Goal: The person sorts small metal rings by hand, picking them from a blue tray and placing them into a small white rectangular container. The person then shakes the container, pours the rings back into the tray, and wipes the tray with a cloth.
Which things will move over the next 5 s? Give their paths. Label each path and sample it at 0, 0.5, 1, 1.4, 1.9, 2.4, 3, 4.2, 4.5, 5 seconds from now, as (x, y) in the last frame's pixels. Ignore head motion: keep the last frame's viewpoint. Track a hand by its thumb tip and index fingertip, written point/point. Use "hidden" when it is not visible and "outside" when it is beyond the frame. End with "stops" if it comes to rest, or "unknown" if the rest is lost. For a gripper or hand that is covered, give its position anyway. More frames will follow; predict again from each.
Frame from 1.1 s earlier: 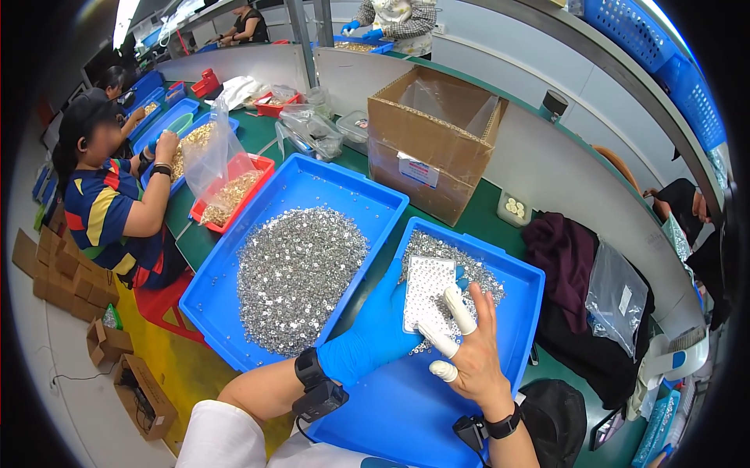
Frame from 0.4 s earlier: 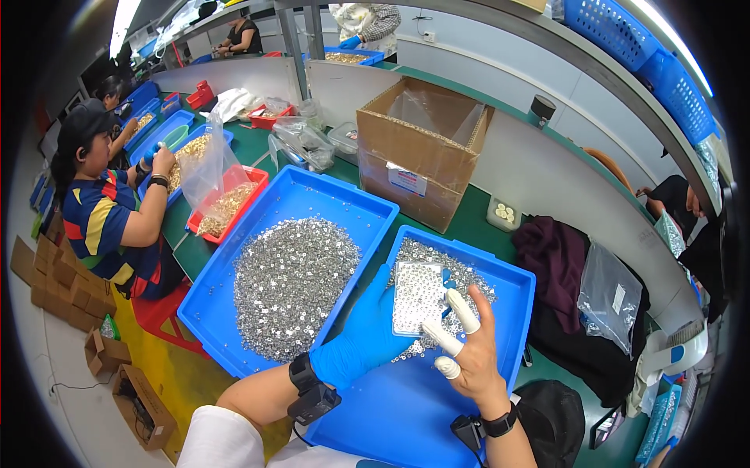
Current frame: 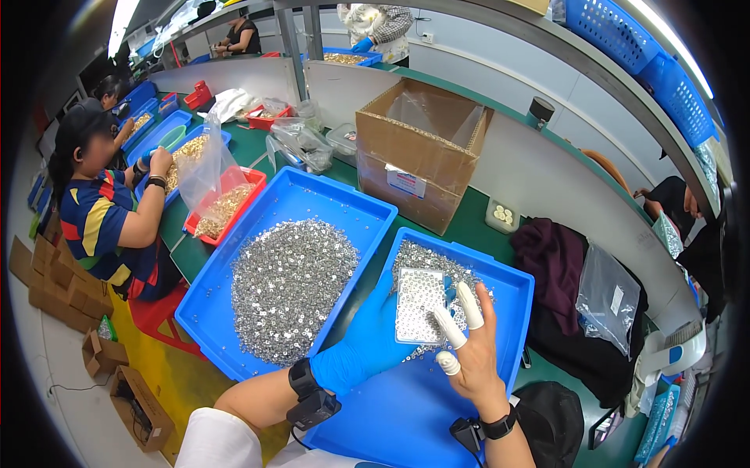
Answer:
small white rectangular container: (421, 305) (426, 315) (428, 320) (427, 321) (426, 329) (422, 326) (423, 328) (421, 331) (420, 332) (412, 332)
left hand: (390, 274)/(437, 276) (401, 285)/(441, 286) (404, 287)/(443, 287) (403, 285)/(446, 290) (420, 303)/(443, 305) (399, 290)/(439, 298) (406, 294)/(440, 302) unknown
right hand: (434, 352)/(434, 314) (427, 356)/(431, 314) (443, 345)/(459, 298) (473, 330)/(477, 287) (467, 329)/(466, 294) (465, 327)/(463, 295) (462, 328)/(463, 296) (468, 322)/(461, 301) (461, 324)/(461, 299) (455, 326)/(457, 304)

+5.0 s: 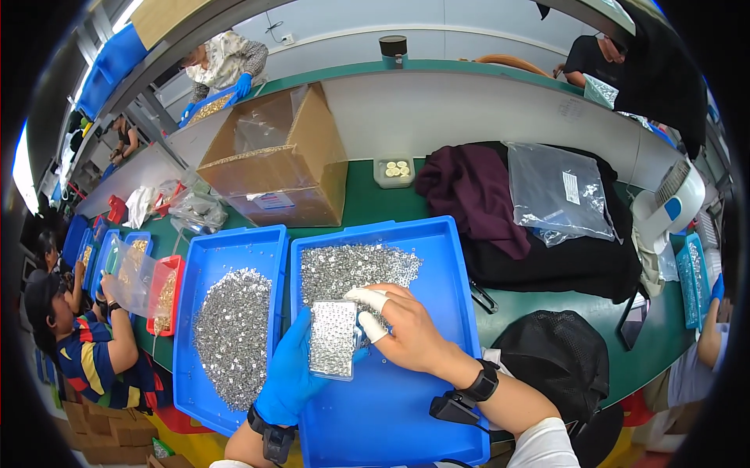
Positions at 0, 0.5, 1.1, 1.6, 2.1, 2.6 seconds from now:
left hand: (305, 312)/(336, 303) (303, 312)/(339, 305) (313, 313)/(356, 311) (309, 317)/(349, 313) stops
right hand: (366, 318)/(355, 296) (369, 315)/(357, 297) (369, 310)/(356, 297) stops

